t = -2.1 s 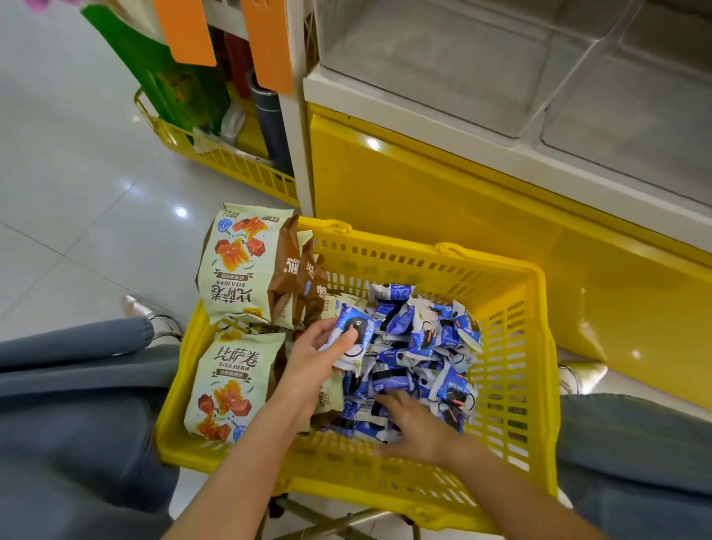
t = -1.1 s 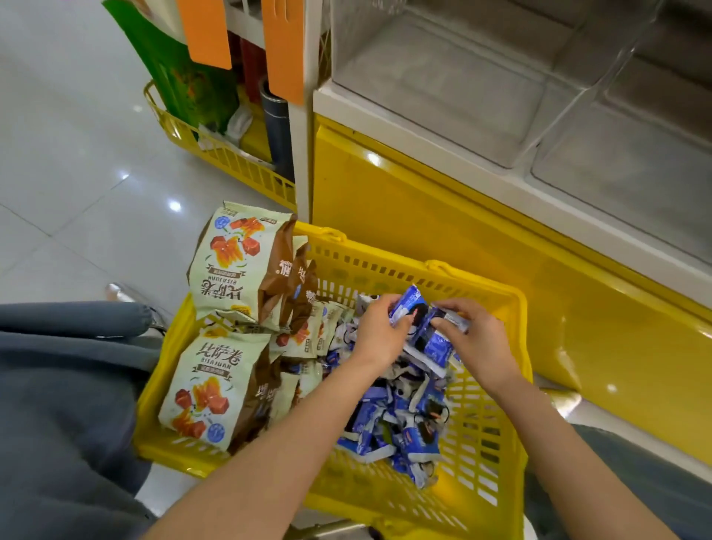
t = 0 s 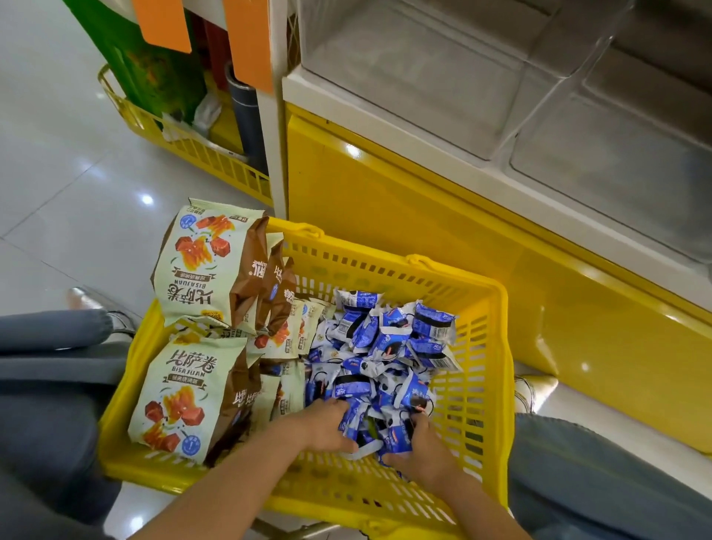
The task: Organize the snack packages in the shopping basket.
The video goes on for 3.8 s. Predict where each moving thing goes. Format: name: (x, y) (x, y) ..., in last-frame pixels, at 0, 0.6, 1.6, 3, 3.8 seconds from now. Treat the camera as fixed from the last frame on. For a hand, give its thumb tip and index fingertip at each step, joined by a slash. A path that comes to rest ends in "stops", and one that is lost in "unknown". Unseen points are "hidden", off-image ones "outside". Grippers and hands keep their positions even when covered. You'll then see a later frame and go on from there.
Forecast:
heap of blue and white cookie packets: (380, 373) (381, 370) (388, 360) stops
left hand: (359, 442)/(350, 394) (373, 385)/(372, 360) (159, 333)/(160, 305) (268, 353)/(269, 336) (273, 342)/(274, 324)
right hand: (380, 452)/(405, 411) (375, 400)/(385, 373) (325, 405)/(326, 373) (294, 349)/(286, 367) (300, 415)/(309, 387)

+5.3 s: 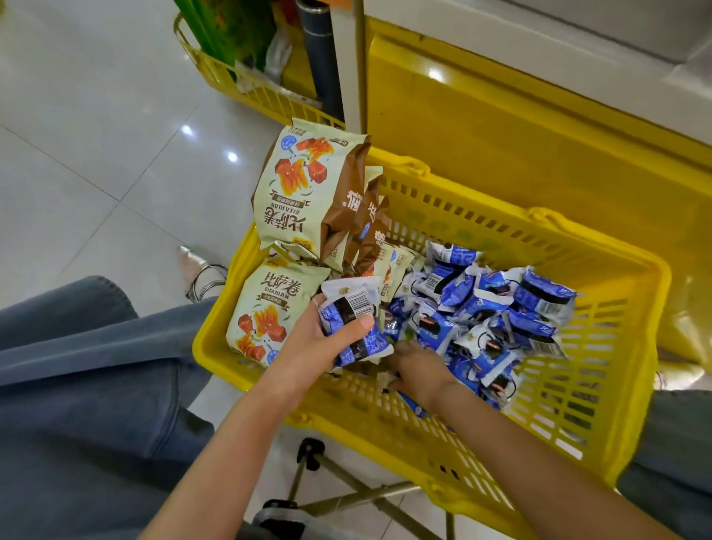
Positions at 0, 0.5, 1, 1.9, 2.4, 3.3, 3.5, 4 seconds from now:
small stack of blue and white cookie packets: (354, 321) (363, 333) (373, 332) (360, 307) (361, 313) (341, 310) (339, 308) (334, 310)
left hand: (371, 321)/(362, 289) (384, 328)/(369, 310) (401, 347)/(373, 298) (377, 320)/(360, 274) (381, 326)/(366, 279) (350, 316)/(345, 277) (346, 315)/(343, 279) (350, 325)/(340, 280)
right hand: (389, 375)/(386, 356) (434, 343)/(446, 336) (421, 308)/(409, 311) (384, 344)/(382, 348) (451, 357)/(442, 353) (384, 341)/(377, 316) (398, 340)/(388, 317) (398, 324)/(387, 331)

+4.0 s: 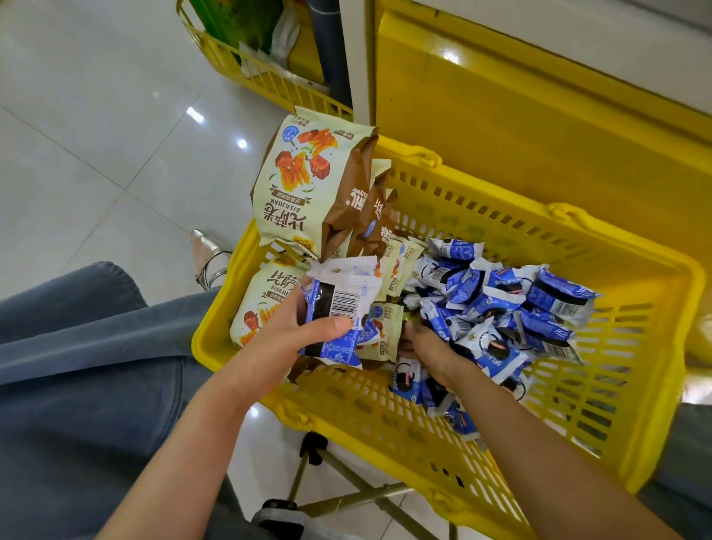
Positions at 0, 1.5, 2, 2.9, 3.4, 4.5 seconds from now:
heap of blue and white cookie packets: (489, 323) (497, 344) (485, 342) (495, 354) (505, 360) (485, 356)
left hand: (353, 328)/(344, 279) (480, 419)/(459, 360) (445, 271)/(432, 249) (463, 291)/(461, 282) (502, 393)/(498, 357) (443, 316)/(432, 289)
right hand: (405, 322)/(393, 328) (540, 365)/(516, 328) (447, 286)/(455, 236) (466, 330)/(469, 281) (499, 451)/(489, 379) (437, 272)/(453, 257)

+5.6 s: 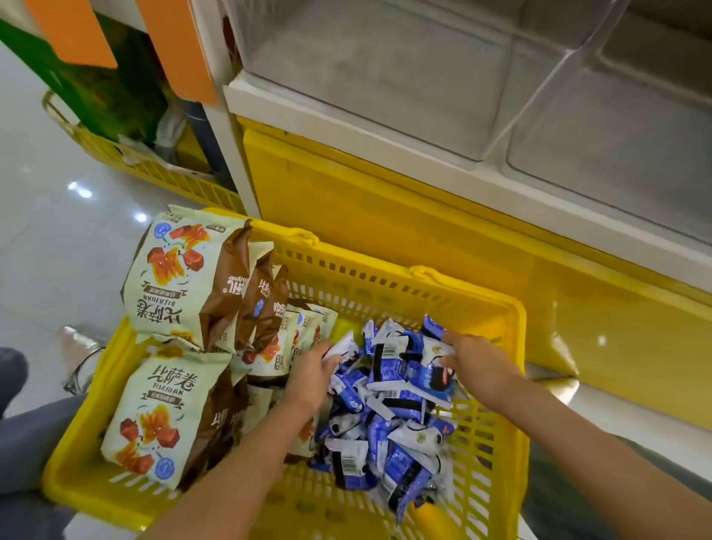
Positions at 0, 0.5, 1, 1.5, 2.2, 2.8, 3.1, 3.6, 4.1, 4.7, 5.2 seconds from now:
large cream and brown snack bag: hidden hidden hidden hidden hidden (327, 414) (310, 438) (167, 429) (146, 415) (137, 416) (137, 416)
heap of blue and white cookie packets: (392, 406) (392, 430) (400, 426) (391, 424) (389, 420) (387, 437) (387, 437) (387, 437) (387, 437) (387, 437) (379, 420)
left hand: (336, 348)/(329, 333) (376, 413)/(376, 416) (380, 483)/(379, 444) (328, 386)/(326, 357) (313, 400)/(313, 401) (307, 380)/(300, 393) (276, 390)/(268, 412) (92, 401)/(120, 396) (40, 402)/(106, 393) (311, 400)/(315, 374) (325, 410)/(321, 393)
right hand: (440, 353)/(440, 335) (364, 411)/(382, 356) (438, 479)/(438, 482) (345, 393)/(347, 363) (399, 381)/(392, 363) (344, 421)/(360, 370) (314, 430)/(347, 371) (154, 399)/(213, 367) (155, 375)/(210, 362) (353, 413)/(369, 357) (384, 369)/(389, 335)

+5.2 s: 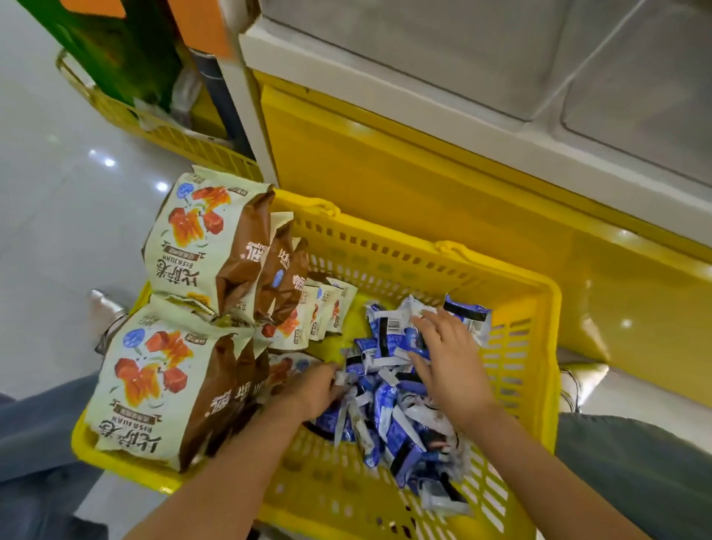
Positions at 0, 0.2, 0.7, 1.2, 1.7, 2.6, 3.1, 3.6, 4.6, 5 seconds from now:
heap of blue and white cookie packets: (398, 395) (400, 394) (406, 392) (402, 374) (401, 395) (407, 383) (403, 395) (406, 373) (406, 394) (390, 400)
left hand: (344, 383)/(340, 366) (347, 339)/(337, 323) (385, 315)/(374, 290) (353, 390)/(341, 369) (375, 317)/(363, 296) (348, 441)/(349, 416) (395, 308)/(390, 292) (371, 376)/(366, 366) (368, 391)/(379, 367) (111, 353)/(120, 314)
right hand: (405, 346)/(411, 312) (397, 343)/(412, 300) (413, 352)/(414, 320) (373, 429)/(377, 394) (422, 312)/(433, 298) (421, 403)/(433, 352) (435, 324)/(445, 293) (401, 470)/(406, 385) (420, 390)/(420, 362) (269, 404)/(279, 358)

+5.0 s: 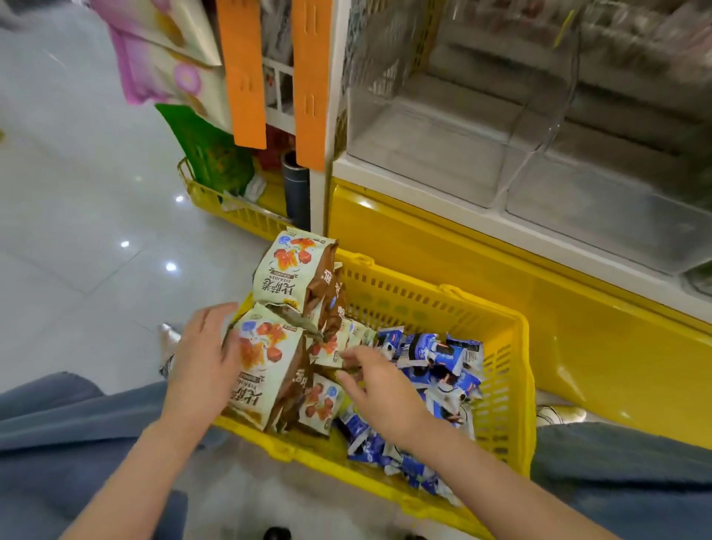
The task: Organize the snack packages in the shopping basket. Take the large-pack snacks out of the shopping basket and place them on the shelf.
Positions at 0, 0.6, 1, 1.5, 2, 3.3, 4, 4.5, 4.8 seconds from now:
large cream and brown snack bag: (294, 271) (294, 271) (294, 271) (296, 267) (283, 271) (606, 155) (600, 119) (605, 93) (604, 78)
large cream and brown snack bag: (265, 365) (261, 363) (232, 308) (195, 298) (206, 310) (501, 95) (514, 83) stops
left hand: (234, 329)/(240, 307) (216, 348)/(224, 344) (235, 322)/(238, 299) (205, 298)/(160, 309) (206, 312)/(186, 311) (508, 101)/(460, 89) (518, 89)/(480, 85) (521, 91)/(487, 94) (519, 90)/(480, 93)
right hand: (334, 368)/(337, 344) (261, 363)/(286, 347) (282, 308)/(279, 301) (284, 271)/(316, 286) (298, 261)/(318, 244) (616, 118)/(642, 65) (613, 102)/(633, 82) (594, 101)/(626, 98) (582, 101)/(604, 93)

